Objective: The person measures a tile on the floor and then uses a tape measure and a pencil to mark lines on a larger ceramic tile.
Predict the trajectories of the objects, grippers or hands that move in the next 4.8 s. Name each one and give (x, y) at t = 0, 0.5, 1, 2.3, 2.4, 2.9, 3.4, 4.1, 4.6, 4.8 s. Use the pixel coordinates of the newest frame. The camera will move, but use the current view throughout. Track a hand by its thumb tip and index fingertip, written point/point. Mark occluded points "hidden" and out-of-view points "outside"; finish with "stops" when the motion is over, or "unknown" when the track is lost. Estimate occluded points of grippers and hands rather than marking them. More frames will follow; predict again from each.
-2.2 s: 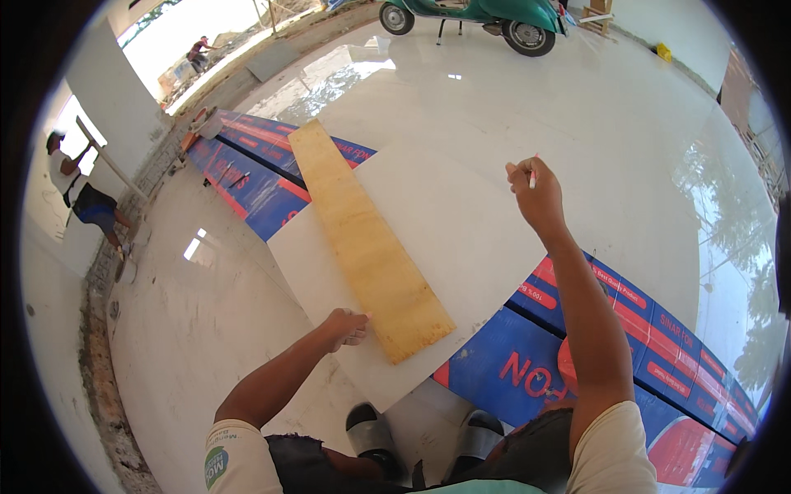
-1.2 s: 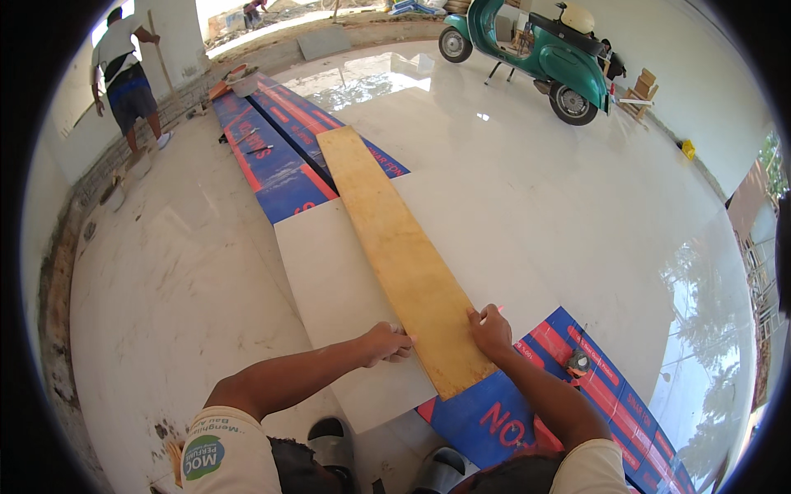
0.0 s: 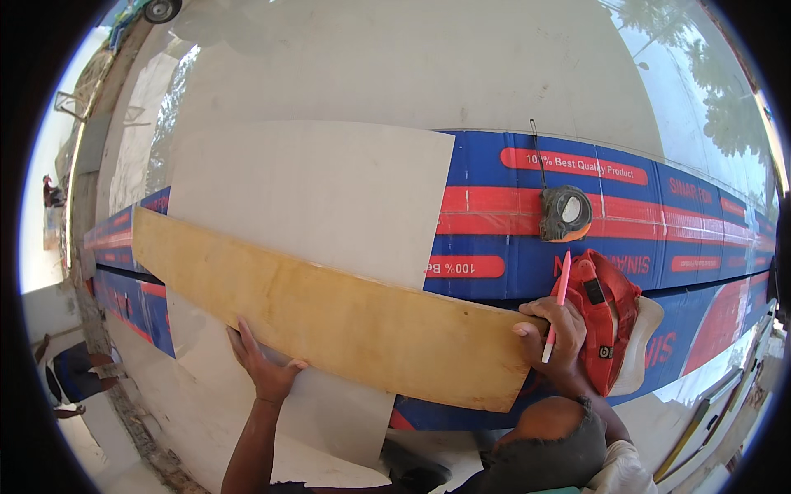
long wooden plank: (300, 311) (310, 320) (334, 287) (268, 289) (265, 288) (264, 289) (306, 313) (302, 311) (271, 288) (265, 276)
pink pencil: (559, 306) (566, 304) (576, 300) stops
right hand: (512, 327)/(534, 310) (517, 332)/(546, 308) (524, 334)/(553, 303) (535, 315)/(551, 295) (533, 313)/(548, 294) (533, 314)/(548, 296) (521, 323)/(552, 297) (526, 320)/(552, 298) (537, 310)/(549, 295) (537, 310)/(550, 297)

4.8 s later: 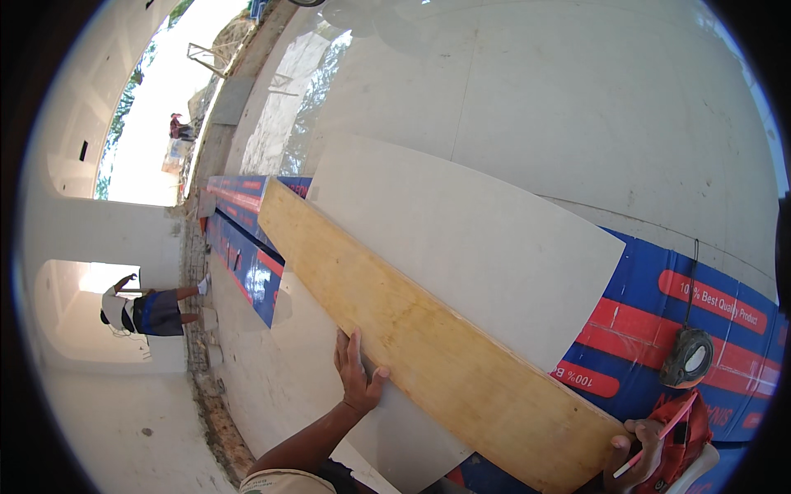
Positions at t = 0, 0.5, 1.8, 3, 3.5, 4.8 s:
long wooden plank: (395, 321) (395, 322) (396, 322) (404, 330) hidden (396, 304)
pink pencil: (659, 435) (658, 435) (658, 438) (659, 437) (667, 442) (379, 254)
right hand: (621, 435)/(637, 426) (616, 439)/(638, 427) (616, 442)/(638, 428) (612, 442)/(642, 428) (622, 460)/(655, 429) (361, 247)/(395, 254)

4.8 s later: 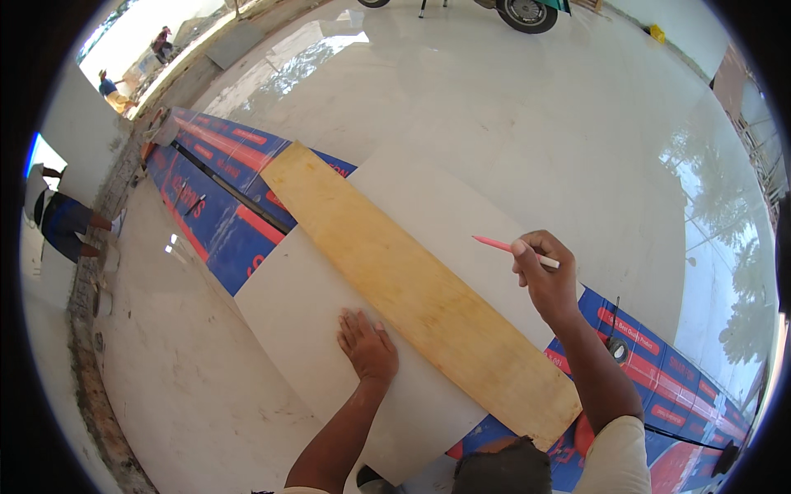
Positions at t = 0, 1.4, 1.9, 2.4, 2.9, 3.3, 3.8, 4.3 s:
pink pencil: (515, 251) (362, 172) (375, 183) (440, 227) (509, 290) (551, 328) (576, 331) (404, 189)
right hand: (516, 243)/(516, 254) (355, 165)/(362, 173) (370, 173)/(378, 183) (436, 219)/(443, 230) (510, 282)/(514, 293) (553, 322)/(554, 331) (576, 324)/(578, 333) (402, 184)/(403, 191)

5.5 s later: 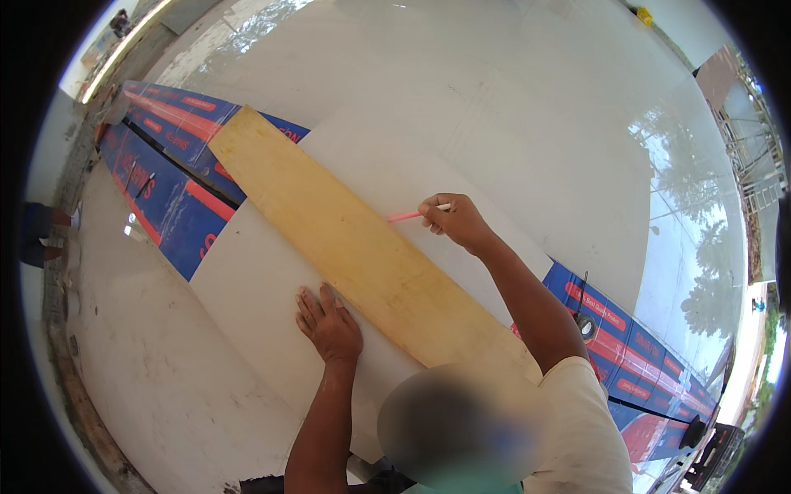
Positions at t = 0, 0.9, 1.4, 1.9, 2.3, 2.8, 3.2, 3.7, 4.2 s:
long wooden plank: (351, 248) (351, 248) (361, 237) (370, 225) (494, 192) (641, 333) (618, 375) (612, 383) (614, 397)
pink pencil: (419, 214) (569, 323) (545, 328) (542, 349) (617, 382) (609, 474) (599, 480) (586, 486) hidden
left hand: (339, 304)/(321, 285) (325, 292)/(309, 276) (354, 309)/(334, 298) (377, 316)/(386, 309) (508, 328)/(508, 324) (599, 422)/(596, 415) (590, 446)/(590, 439) (613, 402)/(602, 381) (542, 350)/(514, 295)
right hand: (424, 208)/(424, 214) (568, 330)/(562, 327) (525, 343)/(530, 343) (520, 361)/(529, 363) (598, 387)/(599, 396) (597, 473)/(596, 475) (561, 483)/(564, 481) (582, 483)/(572, 492) (593, 451)/(601, 447)

